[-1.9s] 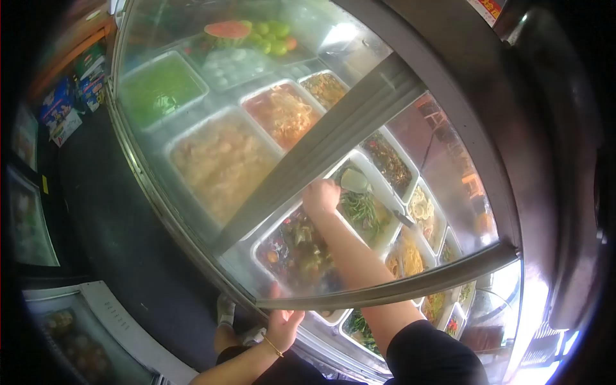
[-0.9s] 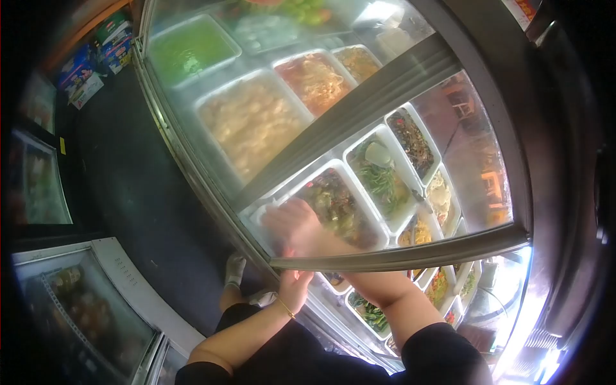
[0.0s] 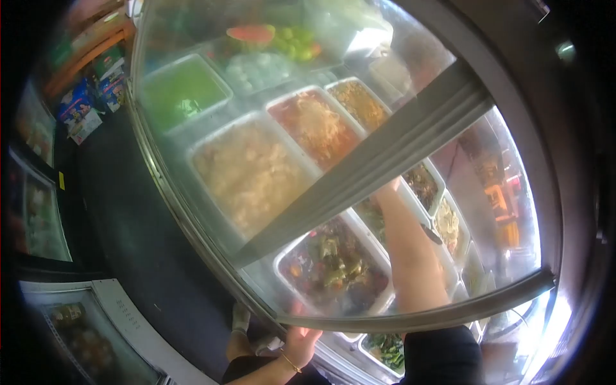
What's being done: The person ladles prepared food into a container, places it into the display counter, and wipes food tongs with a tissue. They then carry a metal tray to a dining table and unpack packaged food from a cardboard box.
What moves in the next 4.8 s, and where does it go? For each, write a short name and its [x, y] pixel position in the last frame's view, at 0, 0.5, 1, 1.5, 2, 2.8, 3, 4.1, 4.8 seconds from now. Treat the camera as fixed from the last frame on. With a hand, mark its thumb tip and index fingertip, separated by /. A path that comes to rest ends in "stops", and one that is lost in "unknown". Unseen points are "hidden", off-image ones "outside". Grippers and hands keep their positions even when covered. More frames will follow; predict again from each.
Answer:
crumpled white tissue: [348, 203] [348, 209] [402, 272] [373, 326] [387, 362] outside outside outside outside
sliding glass door with metal frame: [308, 164] [325, 225] [380, 309] [386, 277] [370, 287] [370, 287] [370, 287] [257, 160] [251, 129]
left hand: [322, 327]/[300, 299] [322, 325]/[318, 306] [329, 330]/[317, 299] [324, 328]/[316, 298] [348, 364]/[344, 346] outside outside [384, 377]/[384, 342] [368, 355]/[368, 328]
right hand: [374, 164]/[370, 161] [358, 225]/[351, 214] [403, 289]/[401, 278] [371, 344]/[370, 333] [394, 368]/[392, 363] outside outside outside outside

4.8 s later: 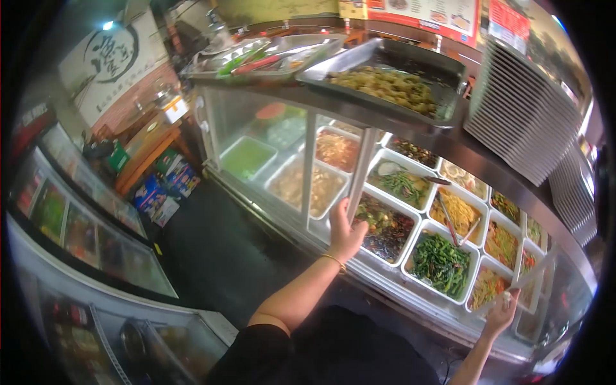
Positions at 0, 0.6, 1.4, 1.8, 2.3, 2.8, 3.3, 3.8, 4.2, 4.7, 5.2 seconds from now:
crumpled white tissue: [506, 298] [514, 297] [521, 305] [502, 351] [467, 352] [449, 342] [376, 340] [293, 302] [257, 251] [196, 175] [226, 144]
sliding glass door with metal frame: [287, 154] [308, 167] [405, 222] [419, 227] [419, 227] [419, 227] [419, 227] [419, 227] [419, 227] hidden hidden
rectangular metal tray of fried food: [390, 82] [390, 82] [390, 82] [390, 82] [397, 80] [310, 219] [227, 269] [151, 215] [156, 219] [143, 186] [189, 123]
left hand: [361, 222]/[347, 201] [350, 210]/[351, 202] [492, 310]/[505, 293] [488, 272]/[493, 259] [376, 92]/[367, 99] [201, 295]/[209, 266] [205, 333]/[203, 318] [144, 258]/[150, 248] [149, 259]/[151, 254] [136, 214]/[139, 214] [167, 141]/[170, 139]
right hand: [504, 299]/[511, 292] [510, 299]/[519, 290] [518, 310]/[521, 306] [501, 350]/[499, 352] [465, 354]/[466, 353] [447, 345]/[448, 343] [375, 343]/[380, 344] [289, 302]/[298, 303] [259, 250]/[259, 248] [199, 175]/[201, 175] [223, 144]/[229, 147]

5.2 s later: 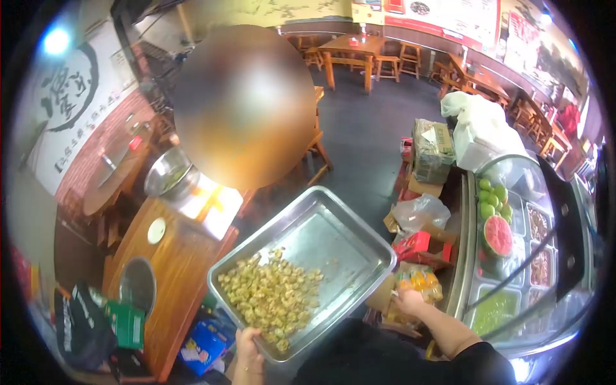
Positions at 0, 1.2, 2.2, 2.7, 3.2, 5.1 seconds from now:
crumpled white tissue: [395, 295] [405, 121] [353, 82] [337, 72] [326, 67] hidden
rectangular metal tray of fried food: [301, 273] [352, 67] [334, 80] [324, 76] [303, 59] hidden
left hand: [257, 332]/[257, 319] [332, 78]/[336, 81] [337, 99]/[334, 100] [336, 88]/[335, 89] [318, 66]/[315, 70] unknown
right hand: [392, 298]/[398, 296] [402, 120]/[404, 123] [407, 105]/[411, 107] [337, 72]/[337, 73] [328, 66]/[329, 68] unknown

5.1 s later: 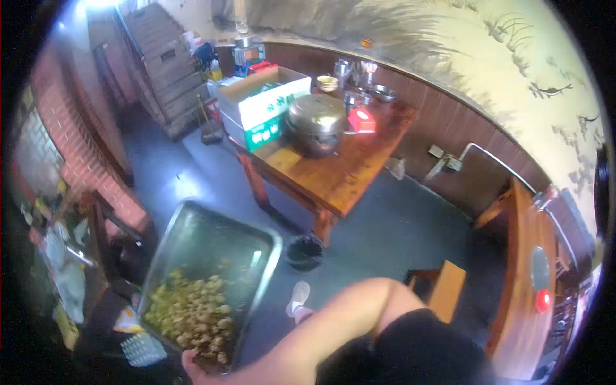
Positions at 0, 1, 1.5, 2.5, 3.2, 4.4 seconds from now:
rectangular metal tray of fried food: hidden [269, 155] [309, 155] [278, 112] stops
brass-colored lidded pot: [316, 122] [318, 114] [331, 120] [313, 95] stops
green bag of meatballs: [262, 90] [262, 90] [262, 90] [262, 90] [249, 87] [272, 93]

